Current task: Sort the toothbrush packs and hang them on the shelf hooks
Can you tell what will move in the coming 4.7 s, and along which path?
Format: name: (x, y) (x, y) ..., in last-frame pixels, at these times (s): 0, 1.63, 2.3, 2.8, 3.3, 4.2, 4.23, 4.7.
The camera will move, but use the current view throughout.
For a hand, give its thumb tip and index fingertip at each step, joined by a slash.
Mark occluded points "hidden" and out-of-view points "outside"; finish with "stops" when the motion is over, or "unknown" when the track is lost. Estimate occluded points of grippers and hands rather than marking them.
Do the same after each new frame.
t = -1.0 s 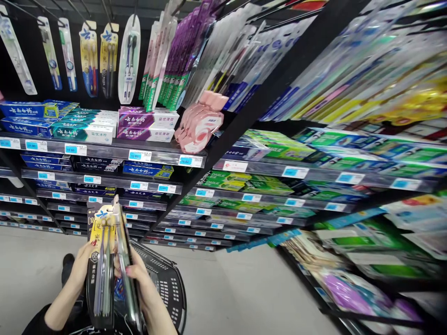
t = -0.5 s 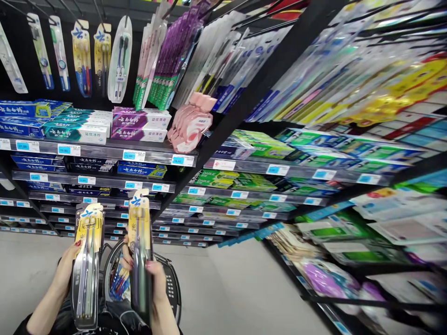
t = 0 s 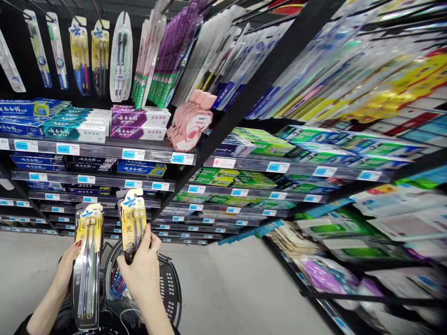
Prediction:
bunch of yellow and black toothbrush packs: (88, 267) (110, 262) (105, 264) (107, 260) (102, 258) (103, 264) (103, 265) (108, 262)
yellow and black toothbrush pack: hidden hidden (112, 259) (156, 257) (147, 246) (132, 260) (132, 260) hidden
left hand: (81, 243)/(87, 242) (101, 246)/(104, 241) (108, 242)/(115, 238) (100, 240)/(103, 229) (93, 237)/(96, 224) (95, 255)/(92, 253) (95, 256)/(92, 254) (99, 255)/(101, 251)

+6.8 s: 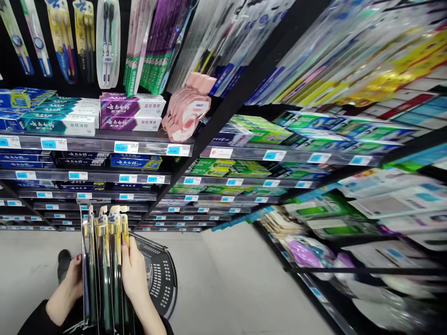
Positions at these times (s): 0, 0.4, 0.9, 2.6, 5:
bunch of yellow and black toothbrush packs: (102, 268) (103, 265) (106, 259) (110, 268) hidden
left hand: (89, 257)/(86, 257) (92, 254)/(92, 254) (86, 241)/(102, 237) (98, 251)/(98, 253) unknown
right hand: (125, 241)/(121, 248) (106, 258)/(110, 254) (100, 254)/(101, 261) (132, 245)/(117, 243) (89, 270)/(96, 255)

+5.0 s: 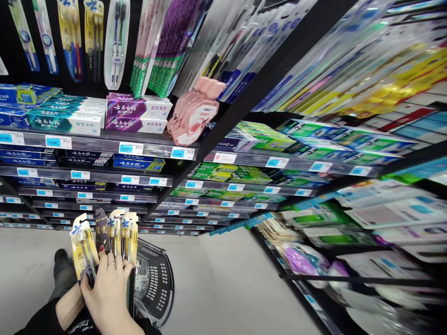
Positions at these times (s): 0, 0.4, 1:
bunch of yellow and black toothbrush packs: hidden (97, 266) (111, 268)
yellow and black toothbrush pack: (87, 261) (115, 263) hidden
right hand: (89, 272)/(97, 256) (116, 265)/(113, 247) (138, 244)/(120, 241)

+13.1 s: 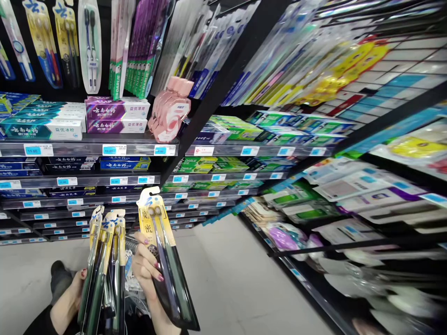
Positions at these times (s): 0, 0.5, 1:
yellow and black toothbrush pack: (166, 258) (160, 254) (135, 269)
left hand: (94, 270)/(88, 278) (86, 270)/(88, 277) (93, 280)/(99, 267)
right hand: (146, 240)/(147, 244) (173, 238)/(169, 245) (137, 252)/(133, 254)

